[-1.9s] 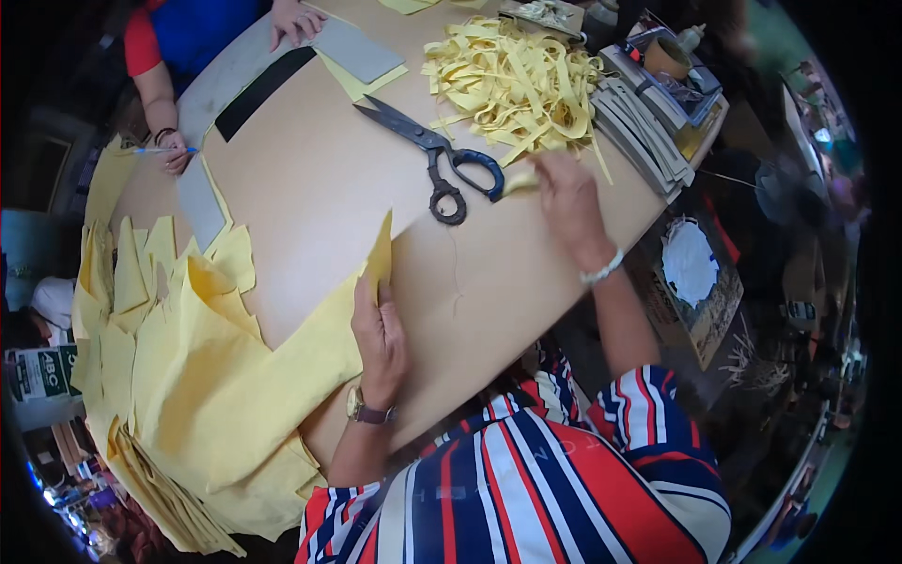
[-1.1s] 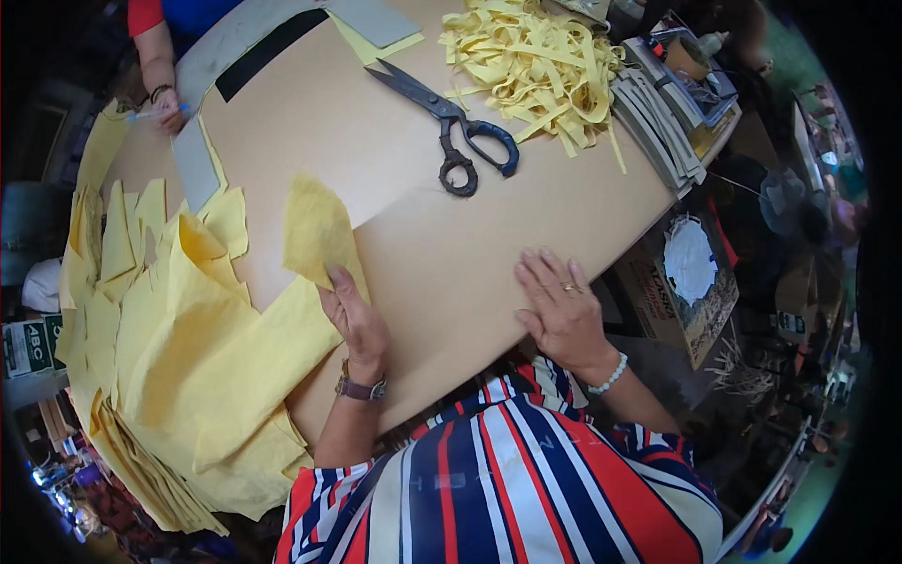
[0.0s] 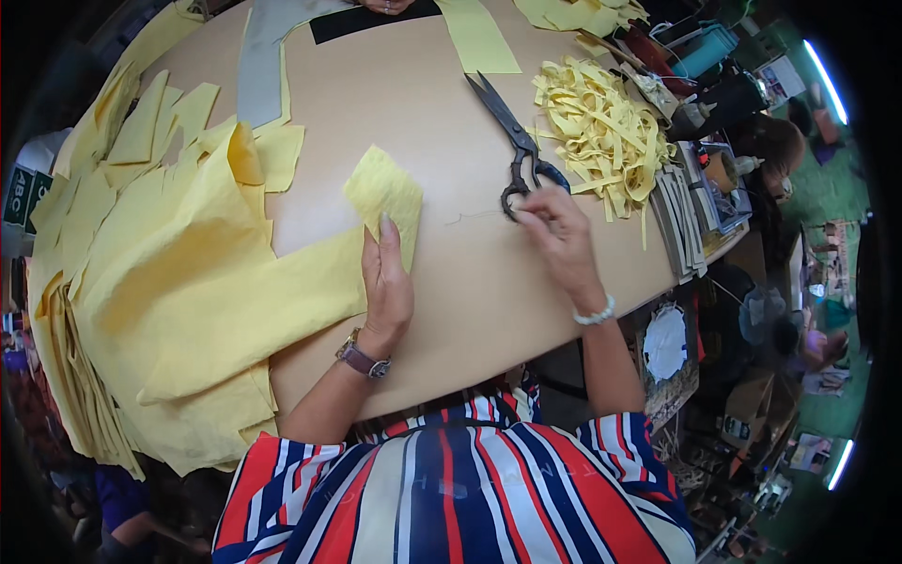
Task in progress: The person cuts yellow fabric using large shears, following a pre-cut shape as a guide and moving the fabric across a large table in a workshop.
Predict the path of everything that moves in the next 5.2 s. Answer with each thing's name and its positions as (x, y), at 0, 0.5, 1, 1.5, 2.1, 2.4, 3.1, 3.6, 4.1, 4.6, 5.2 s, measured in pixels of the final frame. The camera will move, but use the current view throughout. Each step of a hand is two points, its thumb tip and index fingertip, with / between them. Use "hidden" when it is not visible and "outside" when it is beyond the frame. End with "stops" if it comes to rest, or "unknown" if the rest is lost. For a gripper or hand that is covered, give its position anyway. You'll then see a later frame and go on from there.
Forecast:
large yellow fabric piece with curved cutout: (218, 275) (222, 280) (217, 281) (222, 276) (221, 275) (220, 272) (232, 299) (238, 299) (248, 312) (130, 357) (275, 187)
left hand: (386, 220)/(392, 199) (393, 219)/(393, 193) (411, 222)/(413, 199) (441, 237)/(437, 207) (439, 240)/(438, 211) (445, 242)/(441, 213) (467, 269)/(445, 215) (177, 358)/(165, 359) (183, 419)/(175, 413) unknown
right hand: (522, 213)/(526, 213) (563, 175)/(559, 182) (612, 317)/(613, 322) (549, 223)/(558, 228) (579, 192)/(572, 203) (579, 218)/(580, 229) (568, 256)/(577, 257) (470, 242)/(475, 227) (446, 252)/(443, 245) (367, 381)/(375, 362) (549, 254)/(558, 235)

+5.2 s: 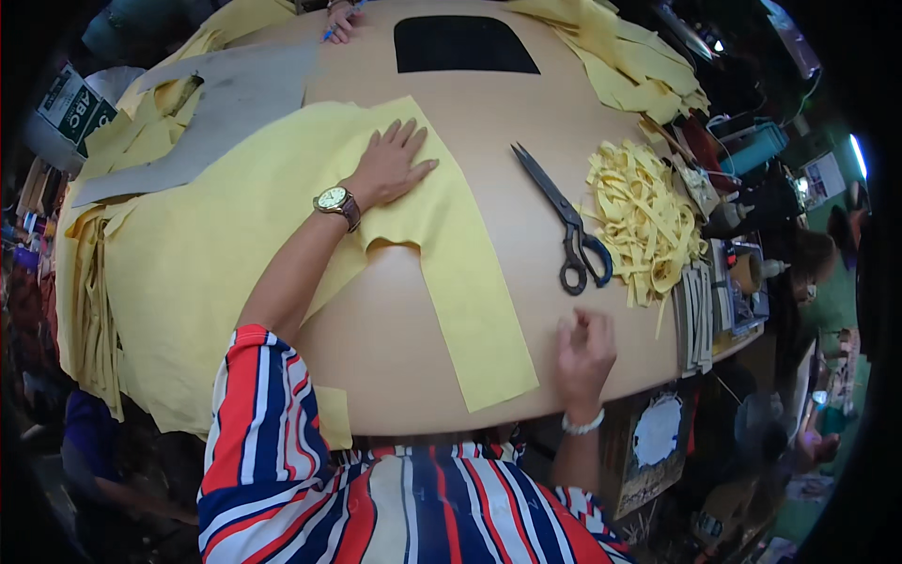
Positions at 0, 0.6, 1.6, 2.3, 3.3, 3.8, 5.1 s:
large black shears: (572, 220) (582, 220) (587, 437) (584, 431) (579, 417) (578, 420) (573, 410)
large yellow fabric piece with curved cutout: (331, 197) (320, 219) (346, 219) (342, 224) (345, 231) (350, 234) (350, 242)
left hand: (424, 158)/(418, 128) (535, 413)/(540, 367) (538, 400)/(556, 379) (539, 404)/(556, 383) (540, 412)/(560, 390) (539, 413)/(558, 392) (542, 423)/(559, 405)
right hand: (567, 325)/(579, 309) (585, 257)/(588, 253) (583, 502)/(599, 491) (580, 494)/(596, 487) (578, 479)/(592, 475) (573, 480)/(591, 479) (571, 468)/(588, 467)

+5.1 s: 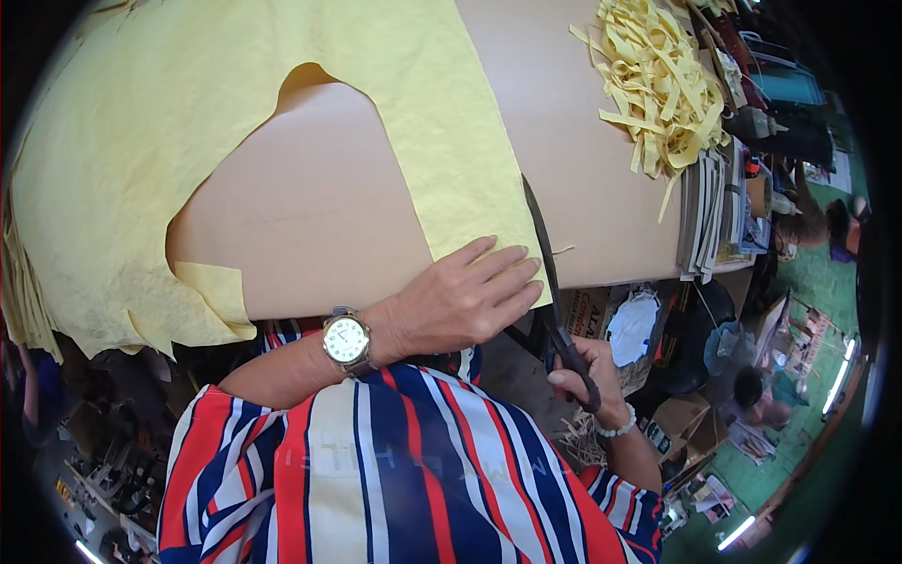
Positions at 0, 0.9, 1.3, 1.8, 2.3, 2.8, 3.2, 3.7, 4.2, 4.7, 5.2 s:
large black shears: (551, 296) (553, 284) (551, 268) (544, 256) (548, 264) (548, 267) (543, 255) (539, 241) (533, 228) (529, 243) (516, 259)
large yellow fabric piece with curved cutout: (240, 59) (238, 71) (235, 74) (236, 79) (242, 83) (242, 87) (243, 87) (255, 82) (254, 88) (259, 74) (267, 88)
left hand: (508, 308)/(533, 286) (508, 320)/(533, 301) (509, 327)/(531, 307) (505, 331)/(534, 313) (507, 335)/(534, 316) (504, 338)/(527, 315) (504, 344)/(525, 323) (497, 347)/(523, 329) (493, 349)/(523, 334) (493, 280)/(506, 220) (471, 178)/(466, 164)
right hand: (541, 372)/(560, 373) (534, 358)/(556, 360) (536, 348)/(557, 347) (531, 340)/(533, 320) (531, 343)/(549, 339) (533, 345)/(555, 346) (532, 334)/(549, 334) (531, 327)/(547, 325) (532, 301)/(541, 311) (520, 316)/(537, 326) (513, 341)/(523, 350)

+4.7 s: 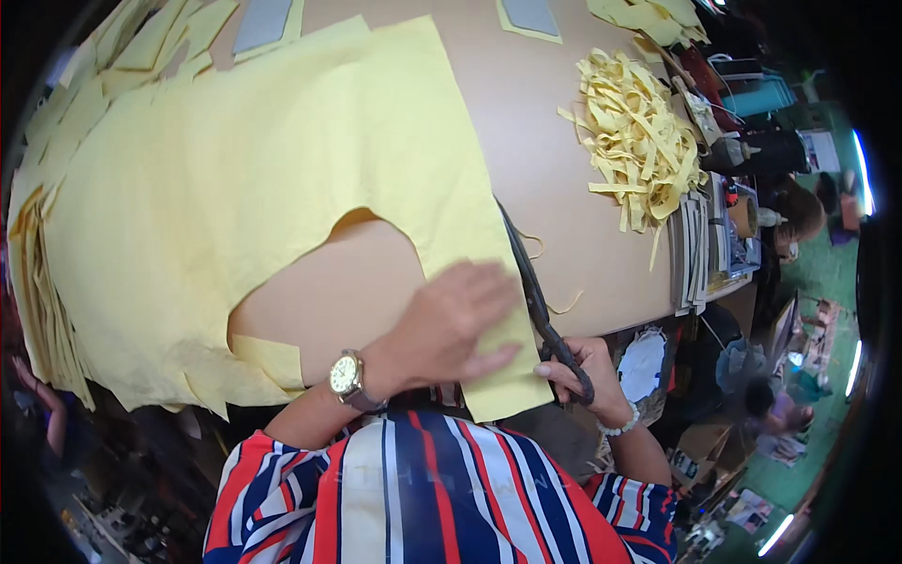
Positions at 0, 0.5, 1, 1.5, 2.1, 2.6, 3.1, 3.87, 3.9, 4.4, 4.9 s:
large black shears: (537, 307) (528, 323) (529, 313) (528, 315) (528, 324) (527, 316) (528, 319) (519, 317) (518, 317) (514, 308) (510, 298)
large yellow fabric piece with curved cutout: (303, 176) (309, 186) (315, 199) (317, 204) (318, 209) (313, 212) (321, 215) (323, 215) (323, 215) (328, 206) (327, 197)
left hand: (510, 343)/(517, 295) (485, 260)/(481, 250) (495, 280)/(491, 271) (496, 286)/(493, 275) (499, 287)/(498, 271) (500, 293)/(499, 280) (502, 295)/(500, 281) (497, 311)/(496, 298) (495, 311)/(496, 298) (482, 320)/(488, 310) (478, 325)/(483, 316)
right hand: (534, 369)/(550, 375) (530, 390)/(540, 396) (531, 389)/(540, 390) (526, 388)/(537, 390) (519, 397)/(534, 398) (520, 393)/(533, 389) (516, 393)/(533, 393) (505, 384)/(519, 388) (504, 384)/(518, 388) (494, 372)/(509, 382) (491, 360)/(500, 371)

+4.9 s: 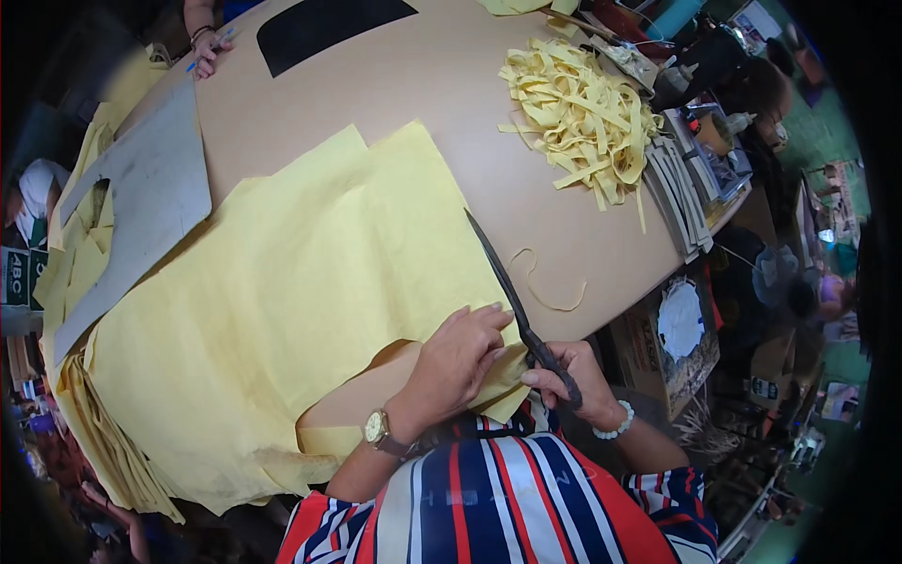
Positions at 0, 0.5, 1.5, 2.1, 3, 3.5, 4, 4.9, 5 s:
large black shears: (519, 316) (516, 309) (511, 296) (511, 298) (517, 304) (532, 308) (529, 289) (521, 280) (524, 269)
large yellow fabric piece with curved cutout: (331, 289) (330, 288) (331, 291) (332, 292) (332, 301) (365, 294) (372, 295) (377, 298) (381, 297)
left hand: (497, 350)/(497, 341) (493, 353)/(494, 345) (495, 362)/(496, 355) (494, 363)/(496, 351) (392, 219)/(382, 181) (426, 180)/(445, 163) (436, 193)/(465, 160) (436, 204)/(463, 171) (440, 209)/(469, 173)
right hand: (520, 376)/(533, 382) (516, 369)/(534, 376) (511, 356)/(527, 360) (511, 357)/(532, 365) (523, 362)/(544, 364) (536, 384)/(552, 380) (535, 376)/(542, 355) (517, 374)/(533, 350) (513, 370)/(529, 343)

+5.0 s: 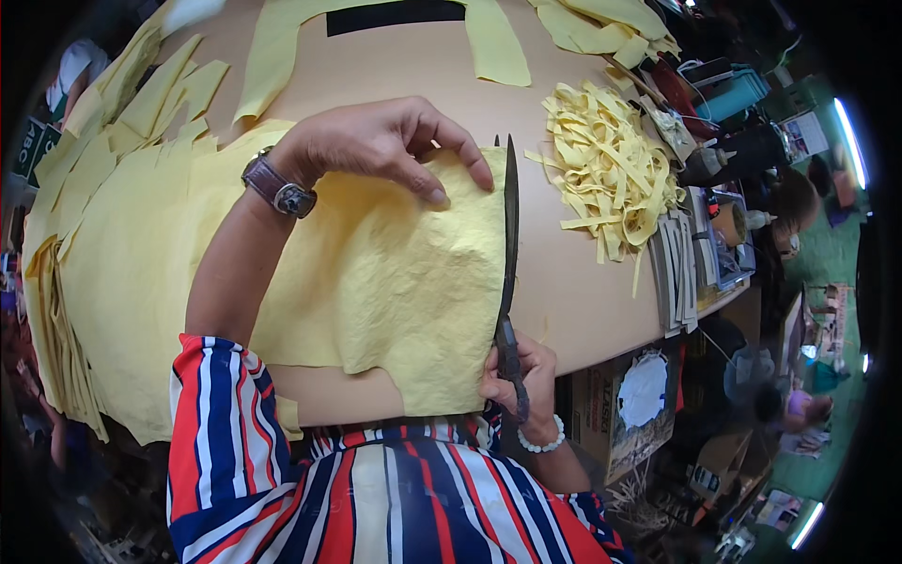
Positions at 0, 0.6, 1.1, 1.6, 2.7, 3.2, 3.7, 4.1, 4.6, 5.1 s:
large black shears: (507, 293) (498, 306) (527, 270) (359, 232) (322, 184) (332, 188) (559, 198) (564, 214) stops
large yellow fabric piece with curved cutout: (361, 278) (363, 281) (316, 294) (270, 291) (274, 288) (271, 303) (283, 310) (263, 324) (266, 336) (316, 249)
left hand: (444, 211)/(484, 186) (427, 214)/(469, 187) (358, 221)/(389, 201) (251, 221)/(272, 223) (382, 243)/(393, 230) (208, 281)/(159, 267) (189, 318)/(148, 318) (185, 327)/(160, 325) (113, 344)/(109, 351) (258, 78)/(275, 59)
right hand: (468, 390)/(491, 368) (457, 384)/(483, 382) (502, 342)/(527, 351) (387, 265)/(409, 242) (515, 141)/(526, 131) (360, 211)/(368, 188) (552, 200)/(563, 181) (288, 281)/(306, 225) (316, 288)/(318, 290) (445, 299)/(461, 269)

